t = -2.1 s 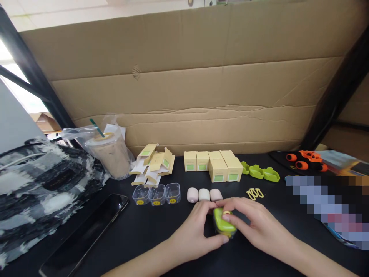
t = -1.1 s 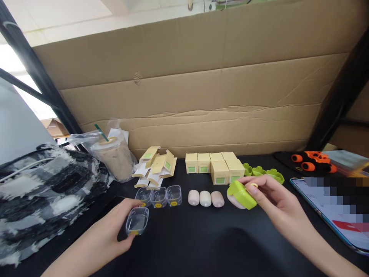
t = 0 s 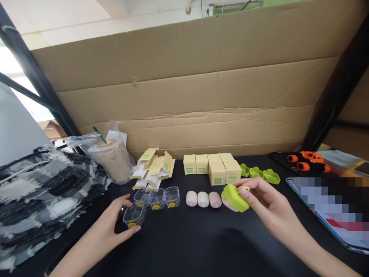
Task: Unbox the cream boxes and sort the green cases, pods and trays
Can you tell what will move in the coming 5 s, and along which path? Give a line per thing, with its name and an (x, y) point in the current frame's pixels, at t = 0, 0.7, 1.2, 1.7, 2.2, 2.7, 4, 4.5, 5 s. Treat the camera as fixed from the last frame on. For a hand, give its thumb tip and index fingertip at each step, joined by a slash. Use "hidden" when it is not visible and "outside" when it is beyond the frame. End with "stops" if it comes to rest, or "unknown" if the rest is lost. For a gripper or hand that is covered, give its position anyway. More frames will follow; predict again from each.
green case lid: (236, 198) (218, 206) (219, 213) (217, 212) (216, 214) (223, 220) (244, 182) (228, 202) (210, 215)
pale pink pod: (229, 205) (210, 208) (212, 218) (214, 222) (212, 221) (215, 225) (227, 198) stops
yellow loop strap: (246, 189) (225, 199) (223, 200) (221, 201) hidden hidden hidden (238, 198) (220, 216)
left hand: (135, 223)/(130, 210) (218, 208)/(218, 203) (224, 222)/(212, 210) (228, 225)/(211, 212) (227, 223)/(212, 213) (228, 233)/(213, 212) (232, 204)/(229, 197) (222, 198)/(218, 199) (219, 210)/(217, 212)
right hand: (241, 190)/(241, 195) (228, 215)/(223, 198) (225, 228)/(218, 211) (232, 230)/(222, 222) (229, 229)/(213, 218) (228, 240)/(215, 216) (240, 193)/(245, 174) (230, 216)/(228, 193) (224, 218)/(223, 219)

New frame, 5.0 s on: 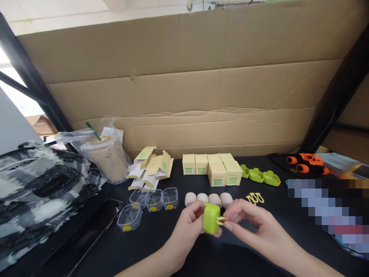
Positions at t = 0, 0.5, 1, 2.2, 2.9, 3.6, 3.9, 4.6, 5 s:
green case lid: (211, 219) (215, 217) (217, 222) (255, 153) (250, 164) stops
yellow loop strap: (221, 220) (224, 218) (227, 221) (228, 240) (232, 241) (252, 192) (265, 198) hidden hidden
cream box with green label: (217, 173) (217, 173) (217, 173) (217, 173) (217, 173) (217, 173) (217, 173) (216, 175) (215, 203)
left hand: (220, 213)/(218, 215) (225, 221)/(224, 213) (228, 228)/(226, 223) (230, 250)/(218, 237) (237, 245)/(221, 238) (232, 230)/(228, 227) (232, 237)/(229, 234) (228, 253)/(238, 257) (216, 228)/(211, 203)
right hand: (226, 222)/(225, 223) (228, 219)/(232, 225) (227, 227)/(234, 229) (249, 150)/(249, 145) (248, 156)/(245, 155) (253, 196)/(252, 197) (262, 192)/(264, 197) (222, 181)/(216, 172) (226, 205)/(214, 186)

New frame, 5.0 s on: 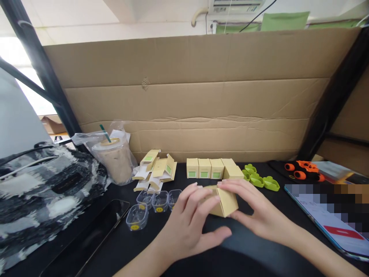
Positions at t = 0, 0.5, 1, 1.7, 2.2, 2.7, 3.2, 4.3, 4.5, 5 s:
cream box with green label: (222, 201) (217, 203) (206, 195) (212, 198) (204, 188) (200, 182) (210, 190) (211, 194) (212, 197) (221, 211)
green case lid: hidden hidden hidden (220, 205) (237, 196) (231, 226) (239, 229) stops
clear plastic tray: hidden hidden hidden hidden (225, 193) (230, 238) stops
yellow loop strap: hidden hidden hidden hidden (248, 193) (239, 207) (230, 222) stops
left hand: (223, 224)/(219, 200) (215, 215)/(223, 196) (201, 206)/(209, 191) (208, 213)/(213, 215) (196, 197)/(203, 192) (196, 186)/(187, 167) (204, 191)/(199, 185) (204, 186)/(213, 189) (207, 190)/(213, 191) (208, 193)/(209, 188)
right hand: (230, 205)/(220, 186) (231, 207)/(221, 196) (235, 223)/(231, 219) (229, 209)/(225, 209) (245, 197)/(245, 196) (233, 218)/(233, 224) (235, 211)/(221, 207) (239, 216)/(220, 211) (245, 217)/(231, 219) (246, 233)/(222, 221)

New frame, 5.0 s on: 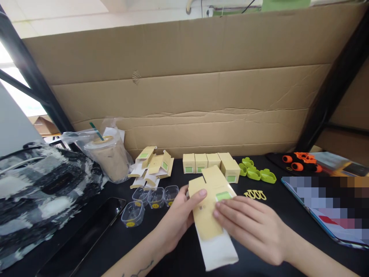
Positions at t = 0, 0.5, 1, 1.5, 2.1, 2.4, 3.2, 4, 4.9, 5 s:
cream box with green label: (212, 208) (209, 193) (141, 147) (139, 154) (140, 160) stops
green case lid: (230, 225) (230, 225) (230, 225) (222, 222) (220, 225) (217, 222) (217, 217) (216, 212) (216, 205) (216, 204)
clear plastic tray: (223, 233) (223, 233) (223, 233) (223, 234) (221, 238) (217, 235) hidden (217, 224) stops
pale pink pod: hidden hidden hidden hidden hidden hidden (206, 221) (208, 218) (209, 209) (206, 205)
left hand: (202, 189)/(204, 184) (192, 198)/(212, 190) (136, 152)/(138, 142) (145, 156)/(137, 149) (231, 260)/(223, 205) (220, 246)/(214, 208) (208, 207)/(219, 215) (219, 230)/(209, 208) (214, 222)/(212, 204) (213, 219)/(209, 196)
right hand: (238, 229)/(215, 216) (230, 201)/(221, 192) (233, 205)/(224, 201) (225, 218)/(221, 216) (223, 219)/(224, 224) (219, 215)/(217, 221) (230, 217)/(221, 209) (225, 224)/(217, 211) (223, 220)/(207, 198) (220, 218)/(209, 198)

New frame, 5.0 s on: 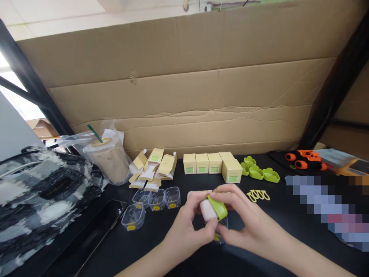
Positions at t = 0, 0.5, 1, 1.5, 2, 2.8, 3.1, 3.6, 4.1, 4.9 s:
green case lid: (218, 207) (247, 169) (245, 178) (242, 180) (243, 182) (242, 185) (237, 192) (223, 208) (208, 214) (210, 218)
clear plastic tray: (219, 234) (219, 234) (219, 234) (219, 234) (223, 233) (153, 218) stops
pale pink pod: (208, 210) (197, 178) (193, 184) (193, 188) (198, 187) stops
yellow loop strap: hidden hidden hidden hidden hidden hidden hidden (232, 201) (219, 213) (219, 218)
left hand: (215, 222)/(210, 198) (203, 183)/(197, 175) (195, 186)/(196, 180) (195, 183)/(197, 183) (219, 254)/(222, 246) (150, 228)/(157, 221) (156, 228)/(162, 210) (221, 203)/(231, 204) (217, 213)/(215, 210) (220, 219)/(219, 216)
right hand: (223, 221)/(210, 200) (246, 177)/(247, 160) (246, 187)/(245, 166) (242, 190)/(243, 167) (242, 193)/(244, 170) (239, 198)/(240, 173) (232, 205)/(235, 177) (225, 223)/(218, 193) (219, 220)/(221, 212) (219, 219)/(225, 225)

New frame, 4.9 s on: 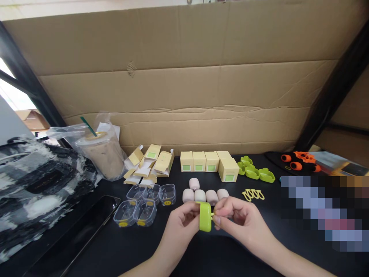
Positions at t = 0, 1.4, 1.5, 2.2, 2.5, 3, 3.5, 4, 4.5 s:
green case lid: (205, 217) (225, 232) (247, 209) (257, 163) stops
yellow loop strap: (213, 216) (212, 222) (212, 221) (219, 237) (221, 235) (247, 188) (267, 192) stops
left hand: (214, 218)/(213, 214) (218, 218)/(213, 224) (216, 217)/(209, 223) (220, 227)/(215, 229) (221, 226)/(214, 220) (214, 216)/(204, 217) (216, 220)/(208, 222) (216, 220)/(209, 222) (221, 224)/(211, 224)
right hand: (214, 218)/(220, 223) (228, 240)/(208, 212) (243, 211)/(229, 195) (254, 159)/(252, 157) (240, 185)/(240, 186) (245, 190)/(246, 192) (264, 189)/(266, 192) (260, 190)/(263, 194) (249, 176)/(244, 171)

